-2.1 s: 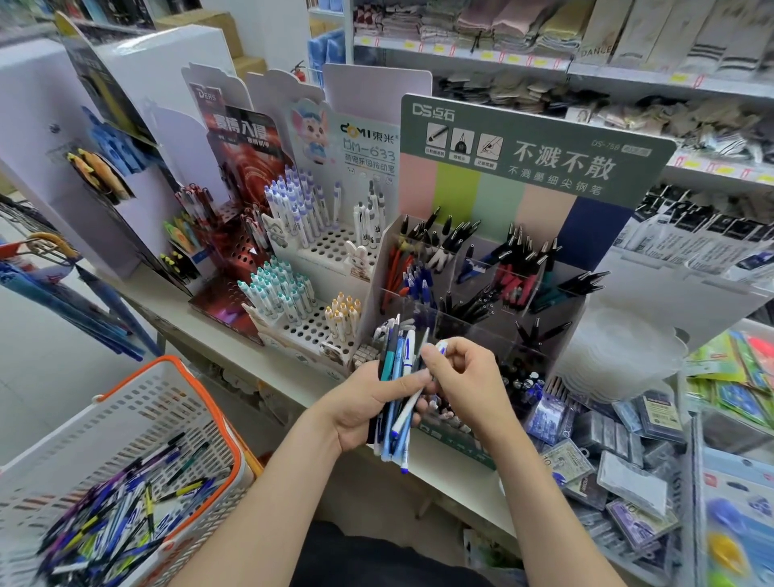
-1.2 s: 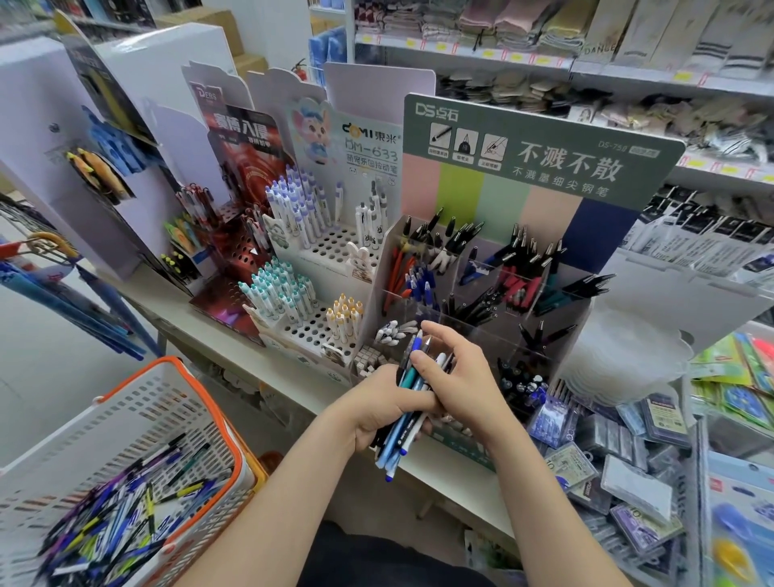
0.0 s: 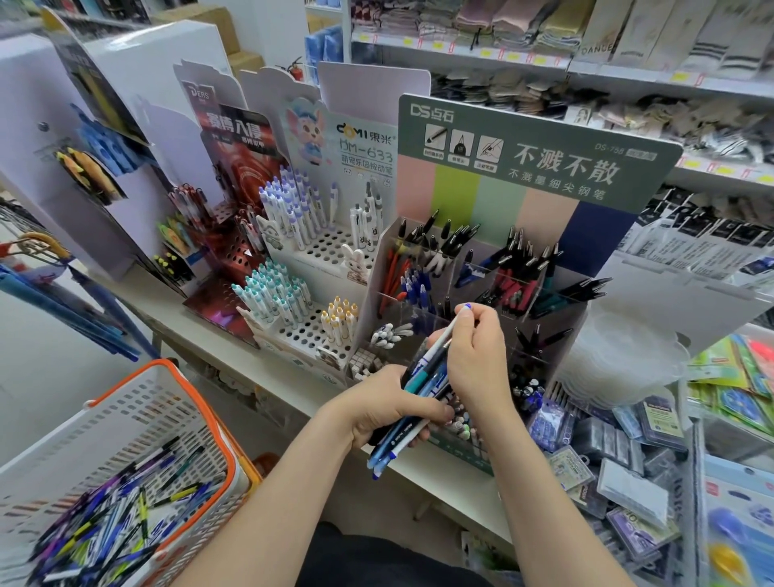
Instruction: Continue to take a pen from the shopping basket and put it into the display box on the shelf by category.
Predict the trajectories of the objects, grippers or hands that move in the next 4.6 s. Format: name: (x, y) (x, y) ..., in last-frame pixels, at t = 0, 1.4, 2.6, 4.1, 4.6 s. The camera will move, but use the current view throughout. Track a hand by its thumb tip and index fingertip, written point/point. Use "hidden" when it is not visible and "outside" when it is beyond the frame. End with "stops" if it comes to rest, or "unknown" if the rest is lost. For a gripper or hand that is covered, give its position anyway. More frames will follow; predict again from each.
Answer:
bunch of assorted pens: (409, 405) (380, 361) (348, 321) (336, 319) (337, 325)
white pen with blue trim: (438, 345) (398, 369) hidden hidden hidden
left hand: (450, 417)/(443, 409) (413, 345)/(412, 352) (380, 307)/(376, 307) (354, 299)/(360, 313) (356, 305)/(361, 318)
right hand: (469, 308)/(457, 311) (413, 328)/(412, 312) (386, 296)/(374, 310) (382, 327)/(381, 320) (385, 324)/(383, 319)

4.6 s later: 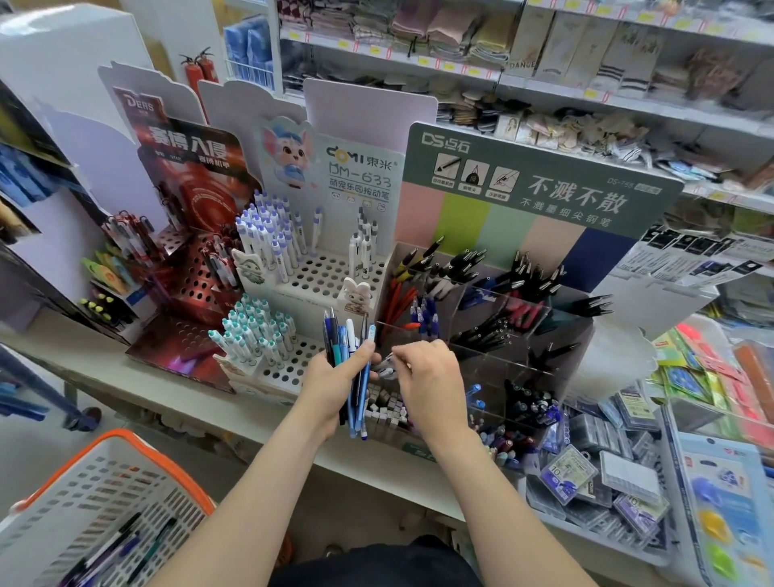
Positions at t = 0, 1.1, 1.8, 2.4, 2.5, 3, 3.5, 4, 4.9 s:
bunch of assorted pens: (351, 367) (409, 383) (397, 364) (396, 359) (392, 359) (340, 353) (367, 383) (358, 374) (354, 383)
black pen: hidden (435, 360) (515, 300) hidden hidden hidden hidden hidden hidden
white pen: hidden hidden hidden (412, 367) (407, 364) (400, 345) hidden hidden hidden
white pen with blue trim: hidden hidden hidden hidden hidden hidden (378, 378) (426, 333) hidden
white pen: hidden hidden hidden hidden hidden hidden hidden (362, 352) (431, 312)
light blue pen: hidden (402, 372) (392, 363) (391, 365) (384, 367) (339, 363) (365, 387) (355, 384) (351, 386)
left hand: (372, 343)/(373, 354) (443, 366)/(434, 375) (419, 348)/(422, 341) (417, 341)/(427, 339) (412, 344)/(421, 340) (355, 326)/(362, 343) (396, 358)/(399, 369) (372, 362)/(383, 351) (370, 375)/(379, 367)
right hand: (400, 358)/(397, 352) (464, 389)/(472, 381) (539, 294)/(535, 285) (423, 328)/(418, 321) (421, 329)/(413, 326) (428, 329)/(427, 330) (387, 338)/(380, 341) (453, 323)/(444, 316) (461, 290)/(452, 286)

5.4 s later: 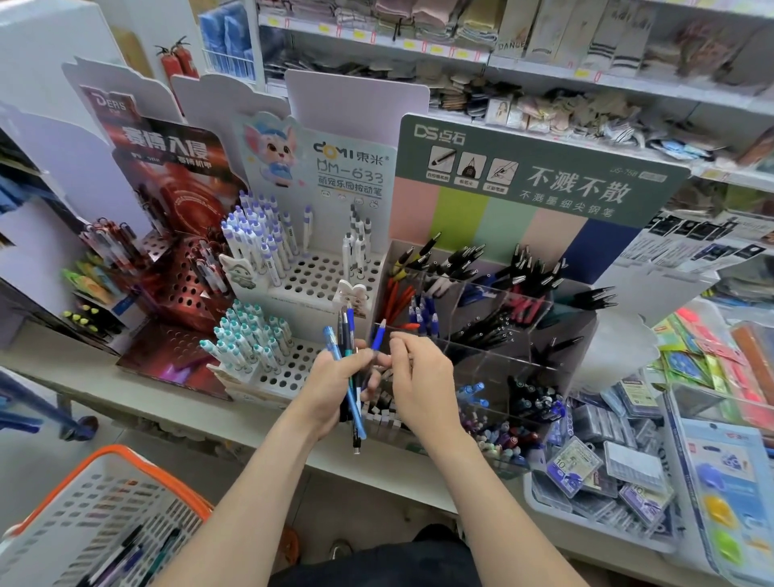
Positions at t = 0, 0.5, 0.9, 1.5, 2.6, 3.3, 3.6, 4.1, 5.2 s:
bunch of assorted pens: (351, 375) (372, 355) (378, 342) (378, 319) (414, 266) (405, 268) (398, 266) (388, 275) (389, 345)
dark blue pen: (376, 345) (455, 304) hidden hidden hidden hidden hidden hidden hidden
white pen with blue cap: (352, 345) (380, 346) (385, 331) (377, 300) (425, 254) (412, 254) (406, 250) (398, 262) hidden
light blue pen: (347, 381) (369, 362) (380, 356) (378, 327) (416, 295) (408, 295) (399, 292) (390, 300) (387, 350)
left hand: (374, 353)/(383, 362) (383, 321)/(395, 333) (388, 315)/(402, 320) (375, 285)/(396, 295) (433, 249)/(429, 268) (420, 252)/(428, 275) (413, 250)/(414, 271) (404, 253)/(414, 265) (403, 320)/(416, 315)
right hand: (396, 342)/(387, 339) (483, 288)/(479, 274) (443, 316)/(441, 305) (423, 324)/(425, 294) (459, 282)/(477, 248) (453, 269)/(451, 266) (459, 279)/(446, 260) (458, 265)/(454, 254) (445, 311)/(447, 307)

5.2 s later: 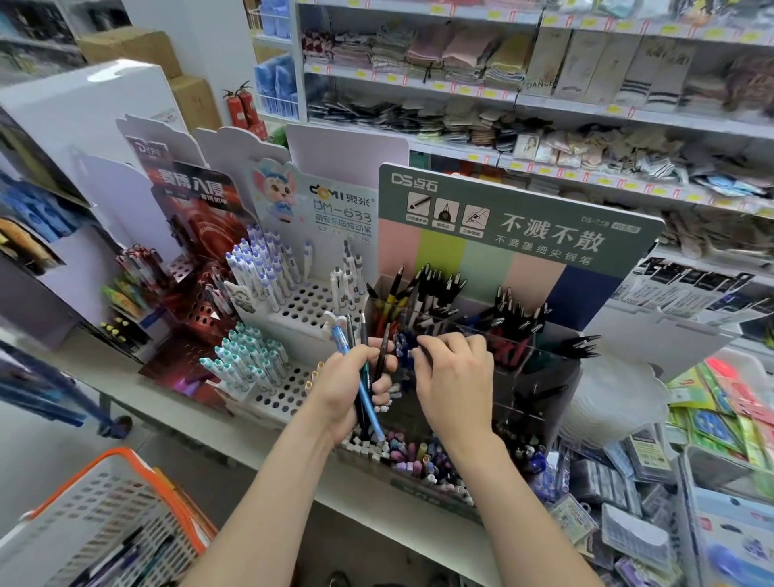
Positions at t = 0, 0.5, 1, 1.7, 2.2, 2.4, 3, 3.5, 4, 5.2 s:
bunch of assorted pens: (362, 378) (375, 376) (408, 372) (436, 362) (478, 370) (474, 373) hidden hidden hidden hidden
black pen: (381, 357) (438, 365) hidden hidden hidden hidden hidden hidden hidden hidden
teal pen: hidden hidden (424, 361) (570, 313) hidden hidden hidden hidden hidden hidden
light blue pen: (359, 382) (373, 385) (405, 386) (437, 371) (485, 377) (483, 381) hidden hidden hidden hidden
black pen: hidden hidden hidden hidden (480, 352) (479, 354) (427, 363) (463, 350) (495, 341) hidden
left hand: (377, 354)/(391, 350) (392, 361)/(406, 364) (429, 350)/(429, 350) (469, 341)/(468, 344) (484, 357)/(498, 348) (485, 358)/(495, 363) (430, 331)/(430, 338) (460, 348)/(463, 360) (416, 345)/(438, 334) (444, 367)/(455, 352)
right hand: (422, 348)/(425, 344) (478, 307)/(465, 306) (460, 366)/(459, 364) (603, 310)/(594, 301) (560, 343)/(561, 327) (504, 345)/(507, 337) (438, 400)/(441, 393) (483, 342)/(467, 346) (526, 332)/(514, 327) (476, 383)/(496, 371)

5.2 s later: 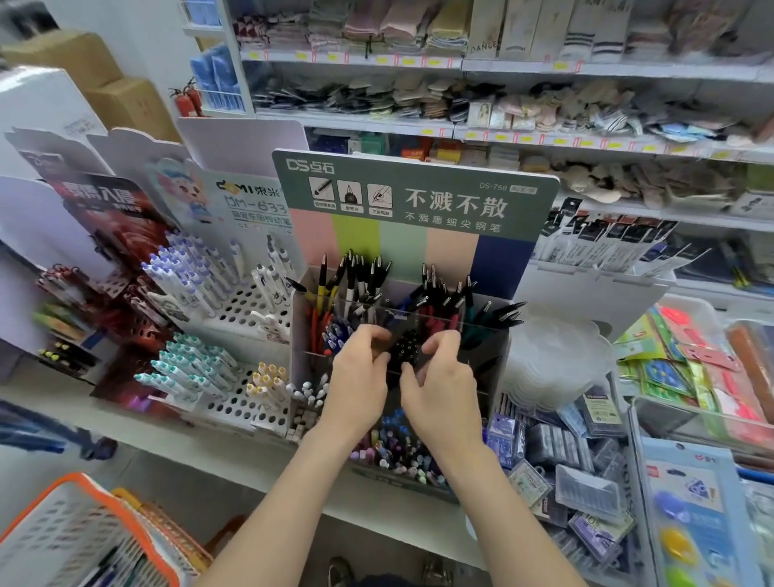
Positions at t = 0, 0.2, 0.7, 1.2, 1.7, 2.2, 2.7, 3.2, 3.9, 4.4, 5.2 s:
left hand: (378, 353)/(388, 336) (363, 352)/(382, 346) (247, 451)/(260, 448) outside outside outside outside outside outside outside outside
right hand: (408, 365)/(423, 351) (394, 403)/(395, 395) (291, 469)/(276, 462) outside outside outside outside outside outside outside outside

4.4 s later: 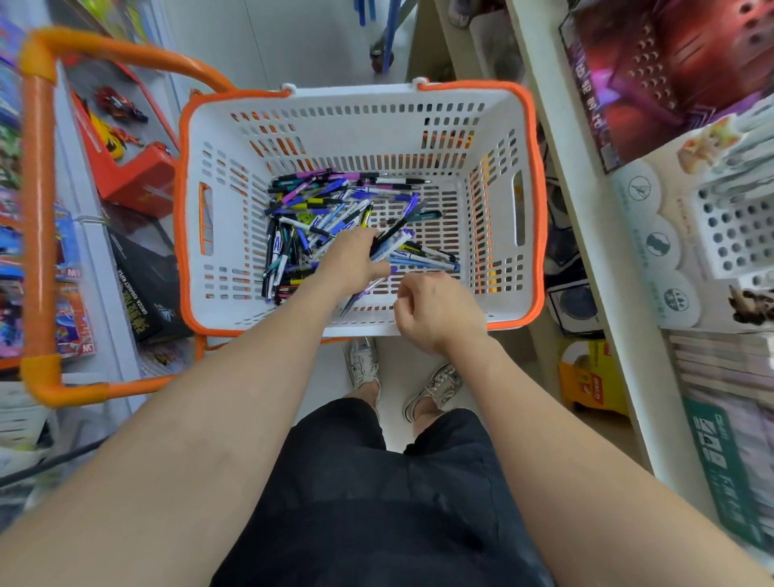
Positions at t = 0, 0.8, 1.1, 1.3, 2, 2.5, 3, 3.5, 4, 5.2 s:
bunch of blue, white and black pens: (381, 248) (406, 131) (426, 111) (456, 101) (480, 99) (467, 136) (455, 121) (477, 111) (707, 152) outside
left hand: (386, 268)/(372, 260) (441, 150)/(429, 134) (472, 116)/(456, 109) (525, 104)/(515, 73) (612, 64)/(563, 35) (543, 1)/(527, 14) (578, 78)/(494, 5) (551, 119)/(553, 124) outside outside
right hand: (404, 300)/(410, 306) (468, 225)/(434, 234) (439, 210)/(405, 209) (461, 179)/(428, 162) (485, 109)/(439, 115) (473, 166)/(431, 169) (463, 123)/(418, 133) (522, 142)/(458, 154) outside/(771, 242) outside

